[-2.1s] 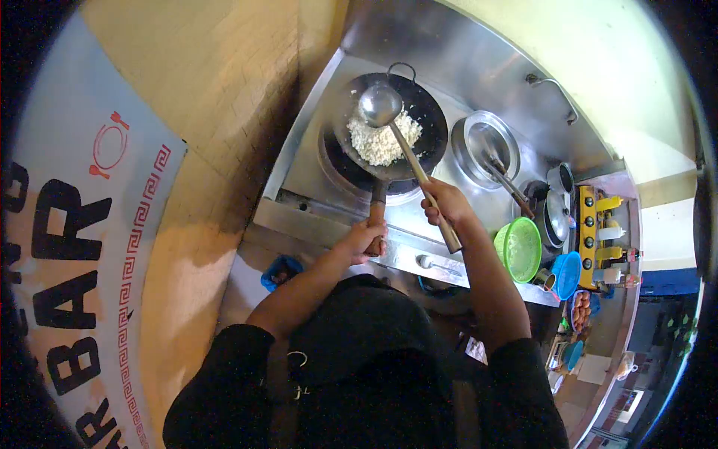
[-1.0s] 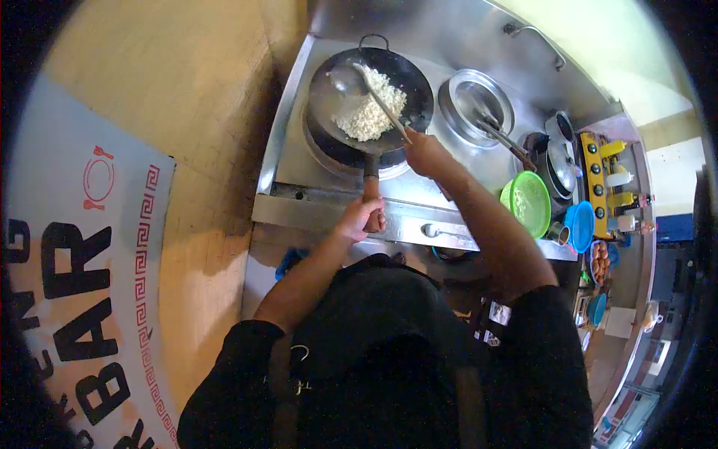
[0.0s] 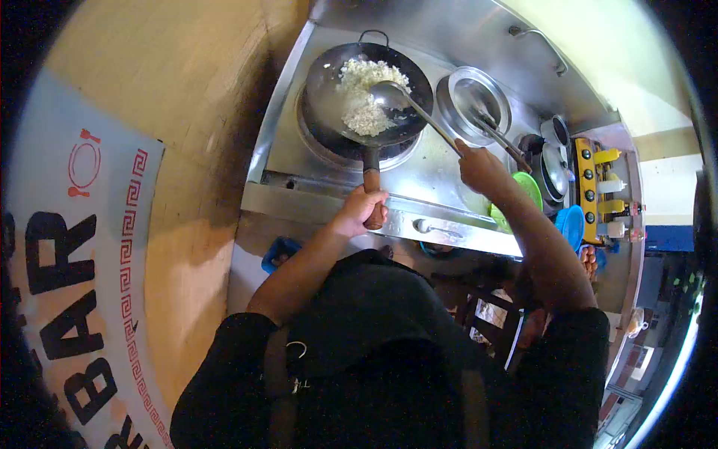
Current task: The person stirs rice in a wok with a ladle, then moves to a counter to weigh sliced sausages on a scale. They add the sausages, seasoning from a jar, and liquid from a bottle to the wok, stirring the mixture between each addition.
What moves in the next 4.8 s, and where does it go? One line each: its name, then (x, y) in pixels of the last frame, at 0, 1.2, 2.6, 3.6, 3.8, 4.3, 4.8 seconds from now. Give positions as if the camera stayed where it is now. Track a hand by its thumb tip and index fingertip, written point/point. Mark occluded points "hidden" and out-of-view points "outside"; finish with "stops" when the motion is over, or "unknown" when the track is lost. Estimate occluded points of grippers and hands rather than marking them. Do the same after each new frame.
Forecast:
black wok with wooden handle: (369, 95) (367, 97) (379, 111) (369, 101) (370, 96) (363, 91) (364, 89)
long-handled metal ladle: (432, 122) (416, 156) (431, 144) (418, 141) (420, 99) (407, 134) (397, 126)
left hand: (388, 192)/(382, 194) (383, 191)/(379, 193) (412, 210)/(409, 216) (396, 198)/(392, 201) (392, 195)/(388, 194) (380, 192)/(376, 190) (380, 190)/(375, 189)
right hand: (459, 155)/(453, 142) (465, 214)/(456, 179) (477, 194)/(462, 163) (455, 194)/(449, 164) (434, 144)/(436, 120) (432, 169)/(425, 159) (430, 155)/(430, 159)

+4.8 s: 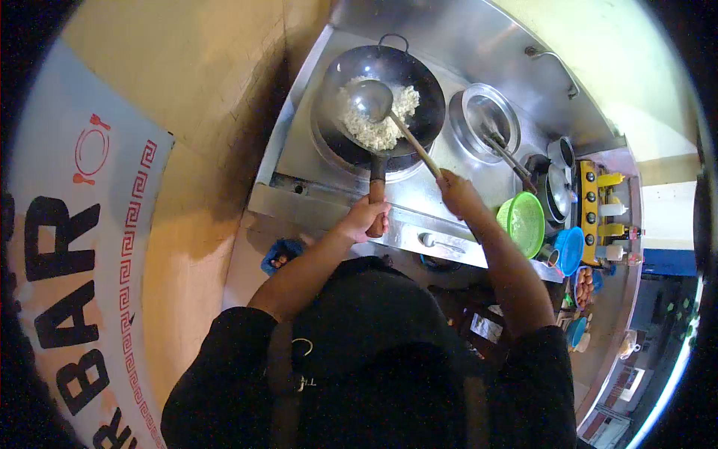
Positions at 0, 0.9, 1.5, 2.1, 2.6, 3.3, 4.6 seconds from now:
black wok with wooden handle: (383, 101) (385, 101) (386, 119) (384, 105) (385, 108) (382, 104) (380, 104)
long-handled metal ladle: (413, 141) (415, 111) (426, 170) (418, 150) (402, 135) (440, 141) (426, 144)
left hand: (390, 203)/(385, 201) (388, 205)/(383, 203) (413, 225)/(410, 231) (395, 207)/(391, 208) (403, 206)/(400, 208) (393, 205)/(392, 203) (374, 206)/(381, 204)
right hand: (443, 173)/(442, 176) (435, 150)/(435, 130) (447, 217)/(442, 187) (433, 196)/(434, 169) (418, 174)/(414, 147) (465, 190)/(462, 161) (440, 175)/(443, 155)

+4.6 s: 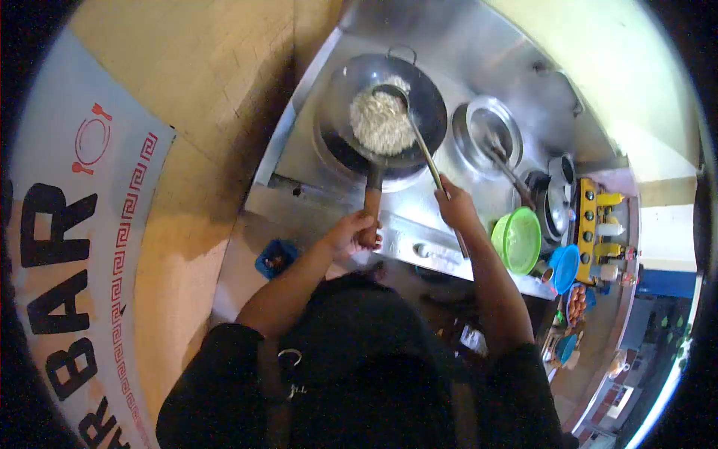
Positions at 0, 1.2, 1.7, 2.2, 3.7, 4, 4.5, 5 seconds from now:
long-handled metal ladle: (426, 155) (440, 132) (428, 141) (395, 170) (414, 160) (421, 133) (444, 179) (417, 182)
left hand: (370, 215)/(378, 213) (366, 245)/(368, 246) (353, 249)/(357, 237) (422, 177)/(419, 170) (437, 192)/(443, 187) (386, 204)/(368, 175) (406, 218)/(401, 223) (397, 216)/(390, 220)
right hand: (438, 187)/(443, 167) (470, 182)/(471, 160) (449, 171)/(445, 164) (416, 263)/(423, 210) (467, 204)/(445, 186) (437, 186)/(435, 149) (479, 255)/(477, 224) (445, 249)/(445, 215)

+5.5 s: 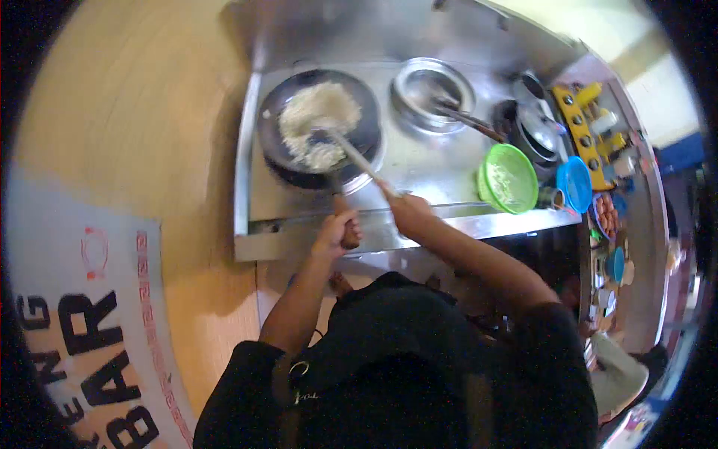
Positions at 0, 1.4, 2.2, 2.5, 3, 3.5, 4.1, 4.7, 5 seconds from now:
black wok with wooden handle: (319, 121) (339, 128) stops
long-handled metal ladle: (358, 161) (356, 175) (286, 187) (297, 182) (326, 167) hidden hidden hidden hidden
small blue plastic bowl: (615, 264) (565, 171) (354, 104) (564, 161) (616, 266) stops
left hand: (351, 207)/(349, 216) (395, 192)/(398, 198) (306, 226)/(303, 229) (330, 236)/(328, 241) (399, 190)/(386, 191) unknown
right hand: (394, 211)/(385, 184) (569, 195)/(561, 183) (372, 131)/(368, 89) (563, 183)/(563, 175) (612, 268)/(609, 273) unknown

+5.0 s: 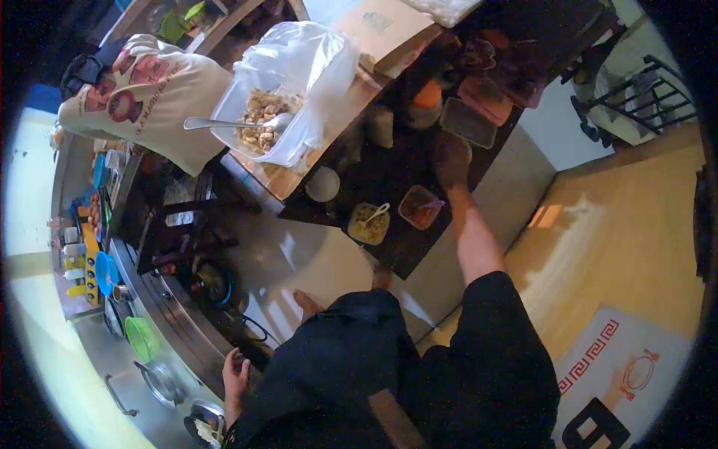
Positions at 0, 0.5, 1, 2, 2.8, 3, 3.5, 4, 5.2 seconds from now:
handful of sliced sausages: hidden hidden hidden (464, 187) (120, 224) (97, 198) (93, 172) (90, 166) (90, 162)
left hand: (246, 359)/(237, 346) (241, 357)/(233, 347) (243, 372)/(238, 365) (221, 347)/(215, 340) (138, 320)/(138, 316) (106, 254)/(106, 250) (115, 185)/(108, 182) (120, 220)/(118, 216) (133, 252)/(135, 253)
right hand: (436, 144)/(441, 133) (440, 141)/(446, 133) (440, 141)/(444, 137) (463, 166)/(449, 164) (108, 215)/(108, 224) (89, 192)/(88, 198) (87, 167)/(85, 172) (84, 160)/(84, 165) (85, 157)/(86, 161)

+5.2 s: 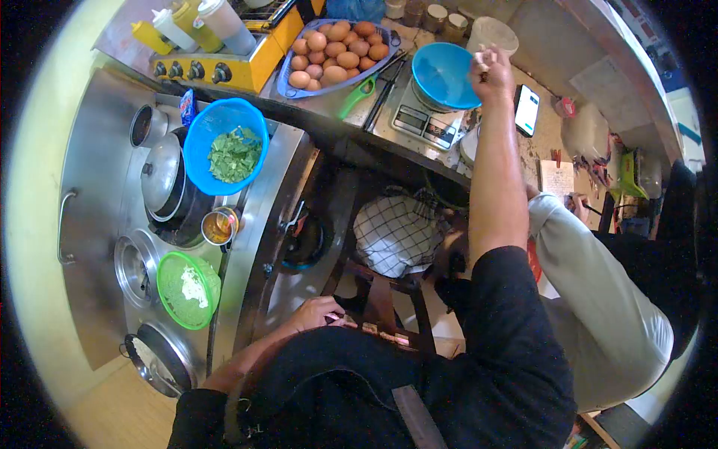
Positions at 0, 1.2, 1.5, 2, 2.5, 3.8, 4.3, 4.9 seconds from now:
handful of sliced sausages: (482, 63) (440, 83) (440, 83) (440, 83) (440, 83) (440, 83) hidden hidden
left hand: (343, 318)/(339, 312) (344, 319)/(340, 311) (344, 319)/(339, 312) (345, 319)/(340, 312) (343, 319)/(338, 311) (345, 322)/(341, 313) (344, 317)/(342, 311) (344, 363)/(335, 352)
right hand: (491, 41)/(481, 44) (468, 33)/(467, 37) (456, 49)/(456, 46) (476, 65)/(480, 59) (441, 80)/(443, 74) (483, 185)/(477, 177) outside outside

